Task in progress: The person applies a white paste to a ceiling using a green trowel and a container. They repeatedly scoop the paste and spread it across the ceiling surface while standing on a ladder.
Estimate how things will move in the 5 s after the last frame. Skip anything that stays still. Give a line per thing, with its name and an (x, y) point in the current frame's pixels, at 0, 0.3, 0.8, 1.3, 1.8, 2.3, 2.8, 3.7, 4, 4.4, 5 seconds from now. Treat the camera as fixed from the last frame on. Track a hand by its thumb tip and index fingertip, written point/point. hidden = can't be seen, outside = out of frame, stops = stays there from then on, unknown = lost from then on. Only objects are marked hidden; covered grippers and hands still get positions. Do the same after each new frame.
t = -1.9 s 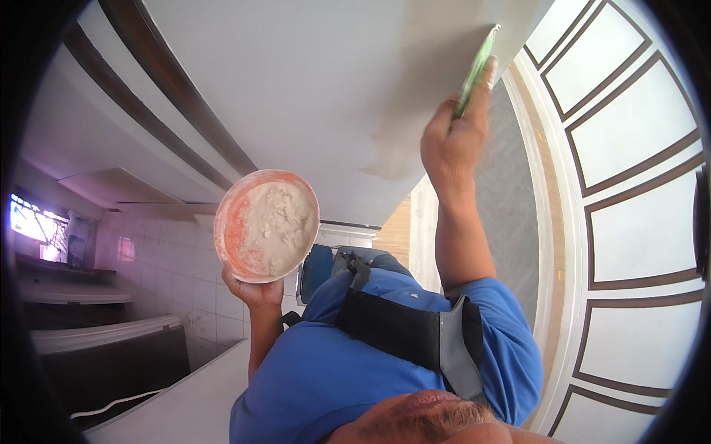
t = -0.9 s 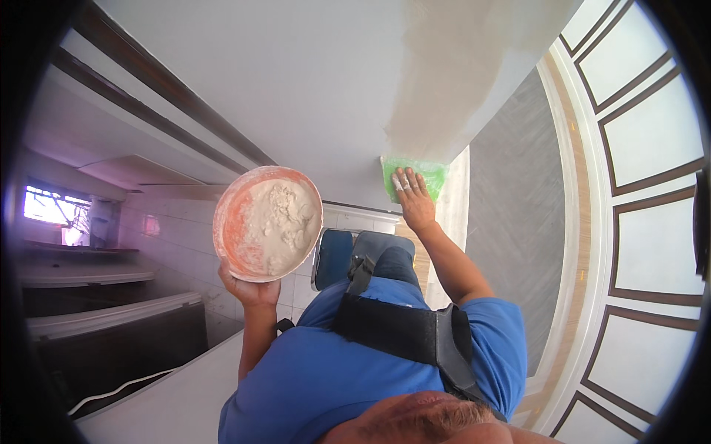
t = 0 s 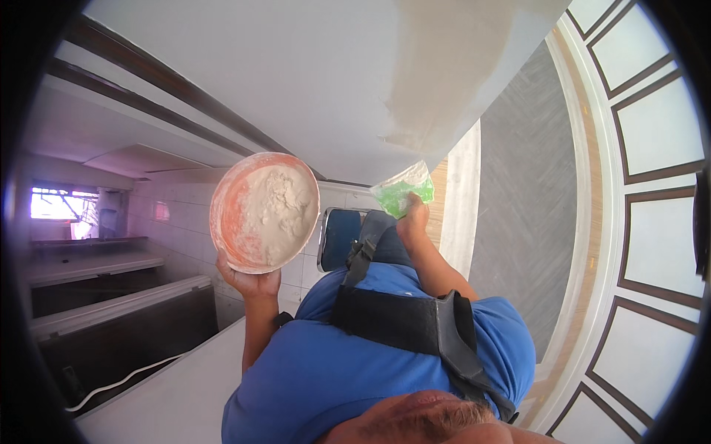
green plastic trowel: (403, 189) (405, 172) (405, 152) (405, 191) (407, 166) (412, 146) (395, 180) (412, 152) (399, 189) (419, 194) (417, 211)
right hand: (409, 192)/(411, 184) (406, 177)/(410, 169) (412, 160)/(412, 149) (409, 191)/(407, 184) (392, 166)/(407, 168) (382, 139)/(412, 144) (392, 183)/(400, 174) (413, 166)/(420, 147) (410, 194)/(407, 180) (425, 202)/(421, 191) (417, 214)/(411, 212)

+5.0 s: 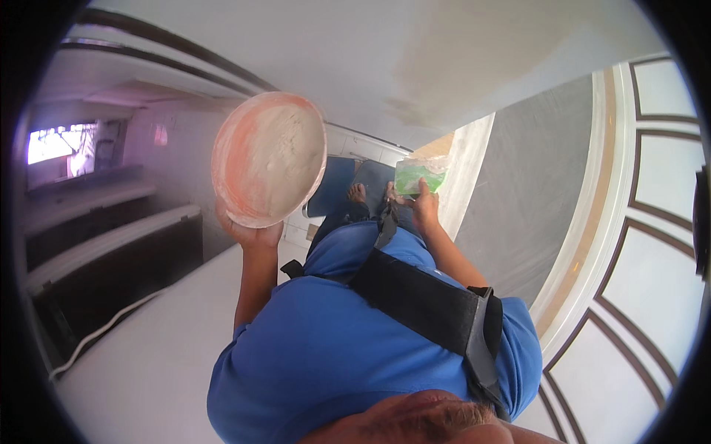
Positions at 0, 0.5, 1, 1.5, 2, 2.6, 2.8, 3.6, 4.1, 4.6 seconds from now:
orange bowl of white paste: (269, 160) (264, 162) (256, 166) (264, 163) (268, 163) (278, 158) stops
green plastic trowel: (421, 175) (418, 163) (411, 125) (397, 160) (421, 151) (457, 164) (421, 166) (423, 148) (486, 171) (414, 157)
left hand: (220, 192)/(234, 161) (218, 185)/(234, 158) (213, 190)/(228, 166) (222, 188)/(233, 162) (223, 185)/(241, 158) (226, 182)/(248, 152) stops
right hand: (421, 179)/(415, 175) (401, 168)/(414, 161) (381, 115)/(413, 128) (394, 158)/(395, 153) (418, 157)/(424, 146) (456, 192)/(469, 167) (419, 176)/(427, 164) (423, 159)/(432, 140) (475, 201)/(498, 175) (412, 165)/(415, 156)

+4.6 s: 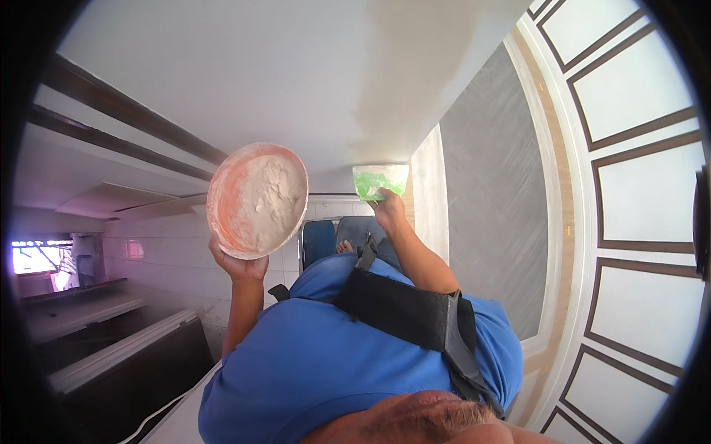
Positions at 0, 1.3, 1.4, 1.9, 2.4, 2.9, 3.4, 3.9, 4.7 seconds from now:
green plastic trowel: (380, 181) (395, 128) (403, 111) (518, 81) (445, 133) (458, 25) (414, 117) outside (409, 147)
right hand: (380, 188)/(380, 180) (404, 134)/(406, 119) (414, 122)/(420, 104) (527, 116)/(542, 93) (477, 163)/(477, 115) (437, 89)/(443, 16) (410, 152)/(387, 116) outside (398, 166)/(386, 142)

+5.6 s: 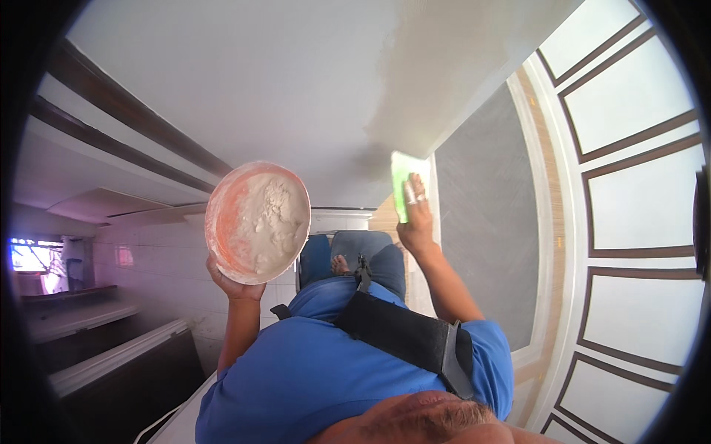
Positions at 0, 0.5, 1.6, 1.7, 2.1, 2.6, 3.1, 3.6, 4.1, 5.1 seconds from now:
green plastic trowel: (409, 184) (464, 10) (392, 192) (398, 184) (570, 86) outside outside (494, 28) (426, 144) (452, 118)
right hand: (407, 210)/(403, 182) (477, 60)/outside (397, 210)/(384, 188) (408, 208)/(395, 183) (547, 137)/(553, 101) outside unknown

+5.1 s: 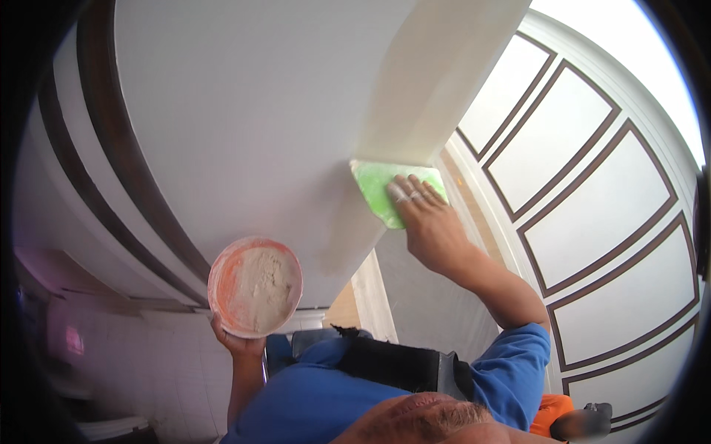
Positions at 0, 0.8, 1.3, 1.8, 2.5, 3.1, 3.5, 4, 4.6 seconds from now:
green plastic trowel: (398, 191) outside (419, 78) (418, 149) hidden hidden outside (404, 177) (467, 35)
right hand: (415, 214)/(395, 181) (408, 1)/outside outside (430, 170)/(410, 139) unknown

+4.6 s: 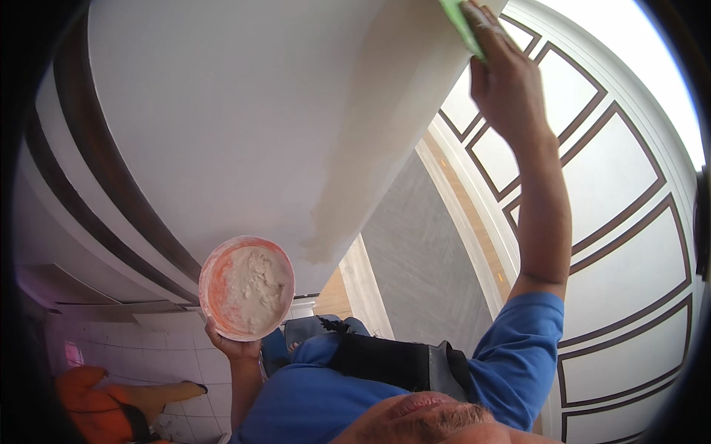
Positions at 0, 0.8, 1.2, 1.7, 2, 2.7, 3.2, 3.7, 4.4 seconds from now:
green plastic trowel: (464, 22) (444, 98) (407, 143) (376, 182) (346, 230) (512, 33) (415, 54) (351, 227) outside
right hand: (493, 53)/(475, 13) (457, 152)/(445, 102) outside (371, 206)/(358, 180) (342, 249)/(332, 231) (513, 71)/(510, 11) (428, 83)/(400, 41) (348, 246)/(339, 224) outside

